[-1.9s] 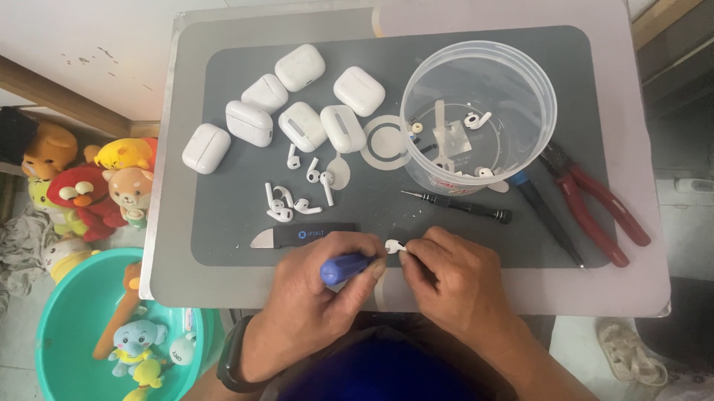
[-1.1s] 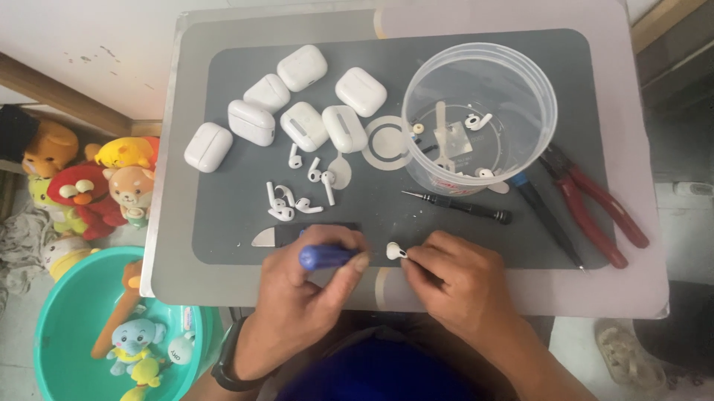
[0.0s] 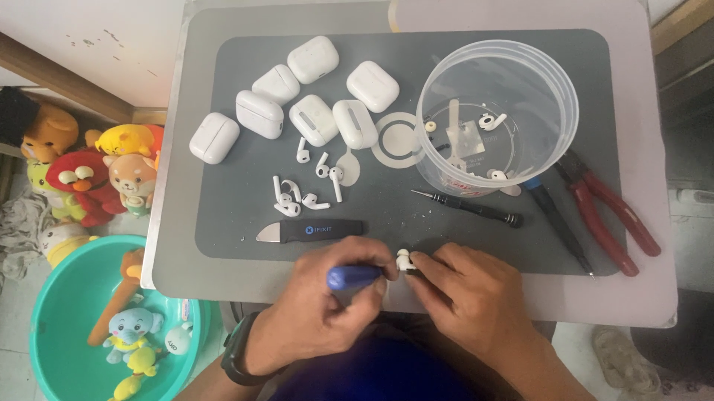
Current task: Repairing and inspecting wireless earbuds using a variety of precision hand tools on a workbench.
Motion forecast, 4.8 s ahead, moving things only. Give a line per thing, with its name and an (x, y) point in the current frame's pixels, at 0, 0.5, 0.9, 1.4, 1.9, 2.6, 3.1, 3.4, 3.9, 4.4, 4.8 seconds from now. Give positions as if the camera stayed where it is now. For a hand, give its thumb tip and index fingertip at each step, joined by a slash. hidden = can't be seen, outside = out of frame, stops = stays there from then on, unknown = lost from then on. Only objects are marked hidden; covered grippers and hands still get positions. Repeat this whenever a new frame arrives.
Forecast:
blue-handled screwdriver: (355, 276) (337, 279) (338, 279) (351, 281) (354, 274) (378, 225) (390, 216) (375, 206) (368, 206) (372, 202) (375, 222)
left hand: (372, 284)/(392, 273) (352, 281)/(363, 274) (353, 280)/(366, 279) (363, 283)/(386, 276) (366, 278)/(384, 274) (401, 249)/(399, 248) (402, 242)/(395, 245) (388, 234)/(390, 230) (393, 230)/(385, 226) (395, 227)/(383, 230) (392, 245)/(381, 246)
right hand: (410, 270)/(414, 257) (431, 264)/(410, 267) (427, 266)/(413, 268) (427, 272)/(411, 265) (427, 272)/(412, 266) (425, 257)/(430, 281) (427, 262)/(424, 275) (424, 263)/(422, 274) (427, 265)/(415, 267) (423, 270)/(415, 267) (437, 274)/(415, 266)

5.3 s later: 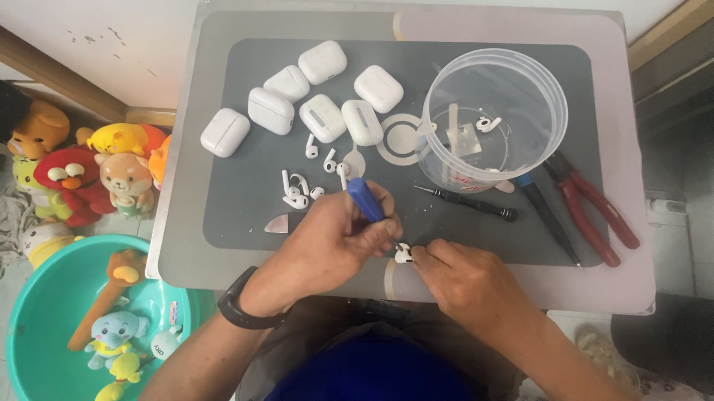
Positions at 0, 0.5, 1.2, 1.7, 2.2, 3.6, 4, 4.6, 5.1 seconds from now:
blue-handled screwdriver: (368, 204) (370, 213) (377, 219) (385, 213) (375, 215) (270, 246) (347, 267) (345, 253) (390, 256)
white wireless earbud: (403, 254) (403, 257) (403, 257) (403, 257) (403, 257) (352, 267) (385, 270) (398, 255) (396, 257)
red-handled pliers: (585, 199) (585, 199) (575, 215) (533, 203) (478, 187) (466, 238) stops
left hand: (387, 224)/(390, 224) (395, 232)/(387, 238) (395, 235)/(386, 245) (397, 235)/(389, 241) (392, 237)/(381, 241) (312, 249)/(318, 244) (386, 277)/(396, 274) (391, 264)/(390, 239) (399, 255)/(376, 269)
right hand: (422, 255)/(420, 258) (518, 232)/(529, 220) (538, 240)/(582, 189) (610, 249)/(592, 256) (523, 210)/(502, 185) (357, 266)/(358, 270) (396, 277)/(393, 263) (406, 261)/(409, 258) (411, 248)/(406, 237)

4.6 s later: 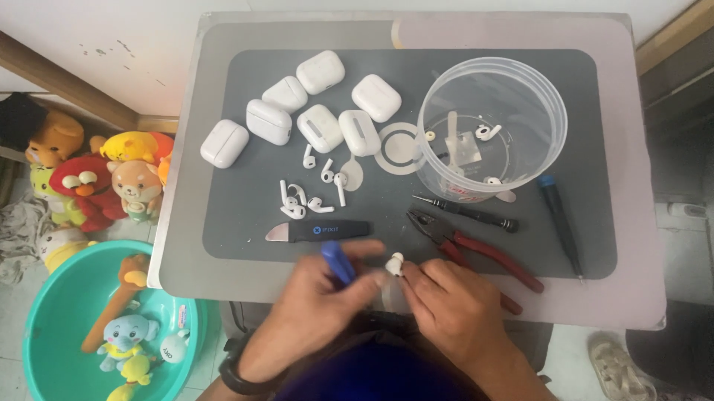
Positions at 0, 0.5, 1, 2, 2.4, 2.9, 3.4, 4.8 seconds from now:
blue-handled screwdriver: (339, 264) (386, 266) (360, 273) (319, 262) (319, 257) (311, 235) (332, 264) (312, 275)
left hand: (384, 276)/(385, 249) (395, 266)/(373, 279) (374, 286)/(391, 269) (358, 266)/(352, 264) (357, 260)/(354, 257) (344, 241)/(340, 239) (369, 263)/(363, 263) (348, 274)/(340, 269)
right hand: (401, 272)/(404, 269) (407, 258)/(401, 247) (402, 273)/(394, 261) (386, 268)/(384, 257) (384, 266)/(384, 255) (386, 268)/(385, 256) (387, 269)/(389, 257) (411, 263)/(384, 252)

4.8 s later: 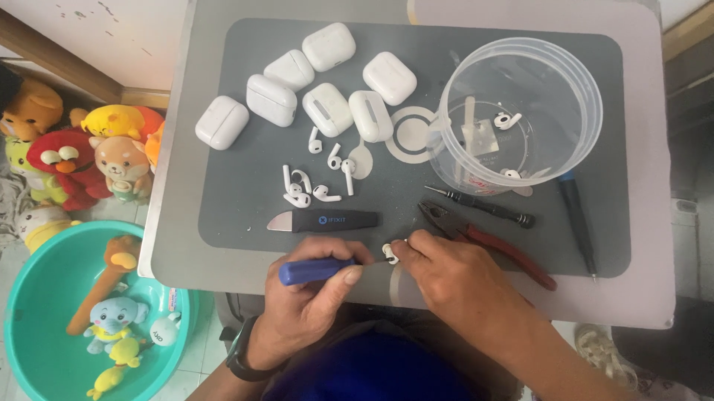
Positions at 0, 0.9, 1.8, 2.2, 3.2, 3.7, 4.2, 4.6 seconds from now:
blue-handled screwdriver: (320, 270) (325, 297) (283, 248) (293, 250) (352, 235) (416, 246) (486, 287) (515, 295)
left hand: (359, 270)/(350, 263) (365, 283)/(351, 282) (305, 248)/(311, 243) (321, 248)/(326, 243) (383, 241)/(375, 225) (400, 259)/(413, 228) (378, 274)/(383, 232) (388, 272)/(384, 265)
right hand: (420, 257)/(394, 244) (415, 256)/(393, 245) (402, 254)/(395, 253) (404, 256)/(391, 243) (412, 252)/(407, 252) (408, 254)/(413, 230) (461, 280)/(473, 264) (477, 290)/(468, 275)

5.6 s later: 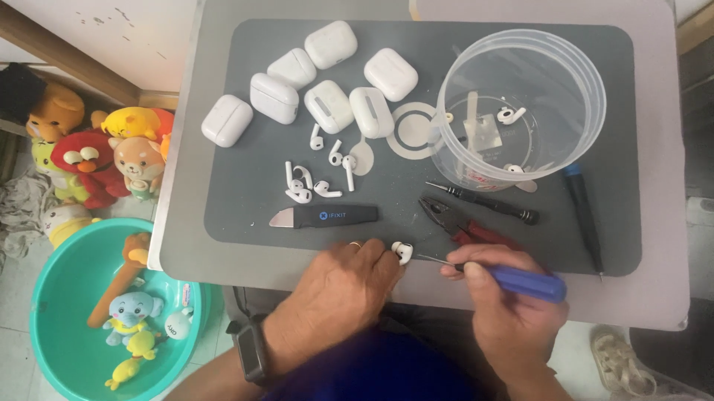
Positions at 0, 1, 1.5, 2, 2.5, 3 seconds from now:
blue-handled screwdriver: (515, 280) (516, 284) (513, 283) (500, 271) (498, 268) (515, 271)
left hand: (382, 265)/(382, 281) (407, 263)/(382, 276) (405, 262)/(384, 276) (384, 261)/(385, 281) (378, 265)/(387, 277) (389, 257)/(380, 273)
right hand: (471, 264)/(465, 262) (476, 268)/(469, 266) (472, 265)/(467, 263) (457, 255)/(455, 252) (453, 251)/(452, 251) (475, 253)/(472, 250)

